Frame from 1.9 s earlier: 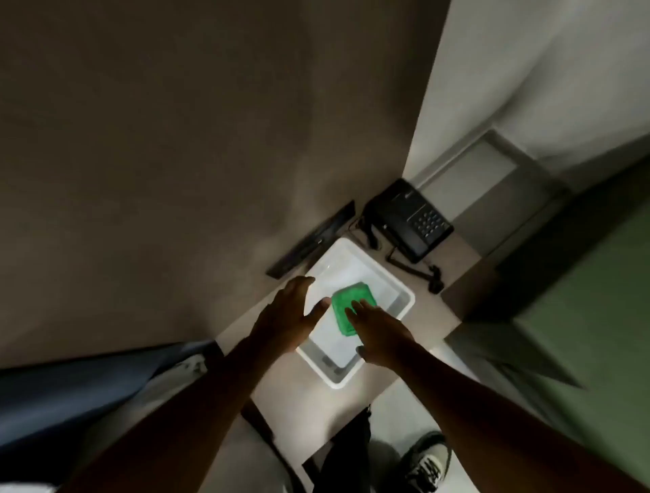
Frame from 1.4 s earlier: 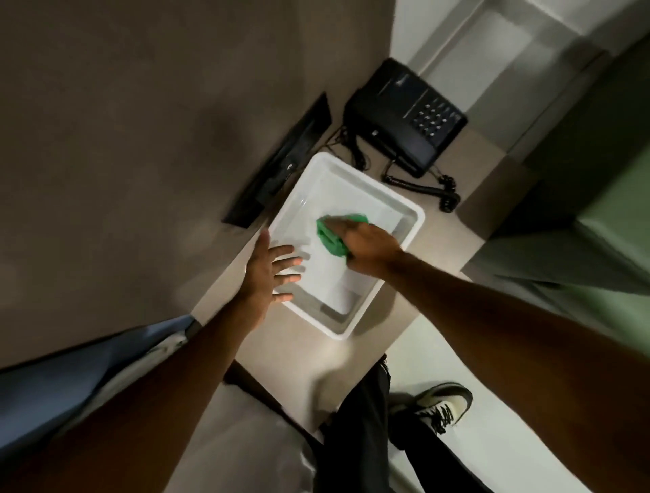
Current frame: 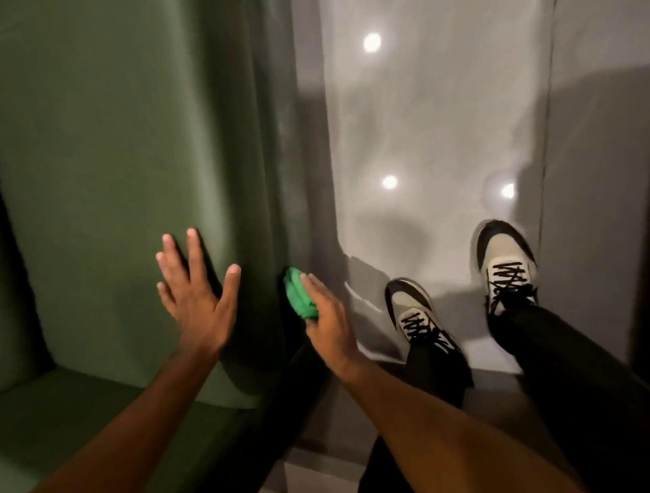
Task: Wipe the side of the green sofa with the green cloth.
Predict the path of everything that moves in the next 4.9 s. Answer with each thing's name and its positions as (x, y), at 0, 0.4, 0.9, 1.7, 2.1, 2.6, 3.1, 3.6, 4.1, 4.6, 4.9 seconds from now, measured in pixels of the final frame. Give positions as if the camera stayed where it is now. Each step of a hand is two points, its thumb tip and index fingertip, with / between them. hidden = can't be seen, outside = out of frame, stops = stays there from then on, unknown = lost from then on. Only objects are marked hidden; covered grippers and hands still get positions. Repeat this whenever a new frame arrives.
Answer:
green cloth: (300, 293) (301, 255) (288, 241) (310, 228) (292, 191) (287, 164) (290, 161) (293, 166) (295, 143) (290, 102) (271, 19)
left hand: (234, 266)/(189, 232) (244, 236)/(177, 188) (240, 199)/(173, 138) (240, 196)/(176, 127) (247, 172)/(200, 90) (244, 131)/(207, 39) (230, 43)/outside (226, 2)/outside outside outside outside
right hand: (311, 321)/(305, 277) (292, 270)/(314, 242) (279, 263)/(297, 228) (304, 229)/(318, 218) (280, 196)/(295, 175) (274, 168)/(287, 144) (275, 159)/(289, 142) (276, 162)/(292, 145) (281, 142)/(295, 128) (277, 95)/(290, 86) (255, 18)/outside

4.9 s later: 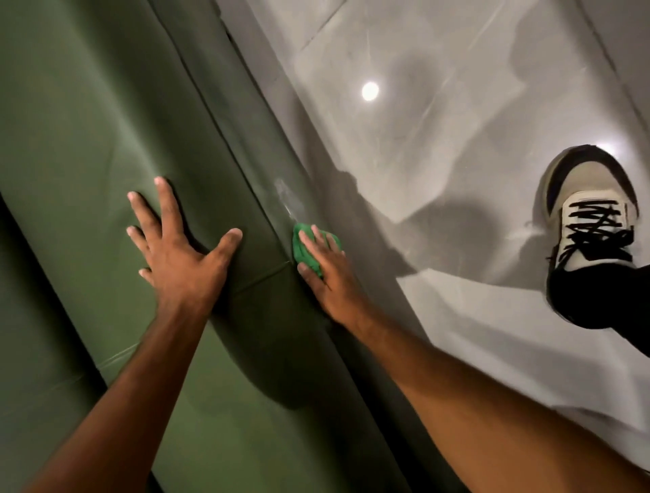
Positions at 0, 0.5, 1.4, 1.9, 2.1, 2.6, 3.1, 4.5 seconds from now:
green cloth: (313, 248) (292, 202) (258, 149) (243, 108) (225, 60) (206, 20) (200, 9) (291, 106)
left hand: (240, 229)/(158, 174) (223, 182)/(133, 104) (174, 91)/(81, 25) (147, 42)/outside (131, 16)/outside (128, 3)/outside (130, 13)/outside (104, 20)/outside
right hand: (301, 264)/(304, 233) (279, 213)/(285, 187) (238, 158)/(251, 138) (224, 119)/(236, 96) (211, 66)/(223, 47) (192, 23)/(207, 6) (194, 24)/(204, 3) (278, 80)/(282, 88)

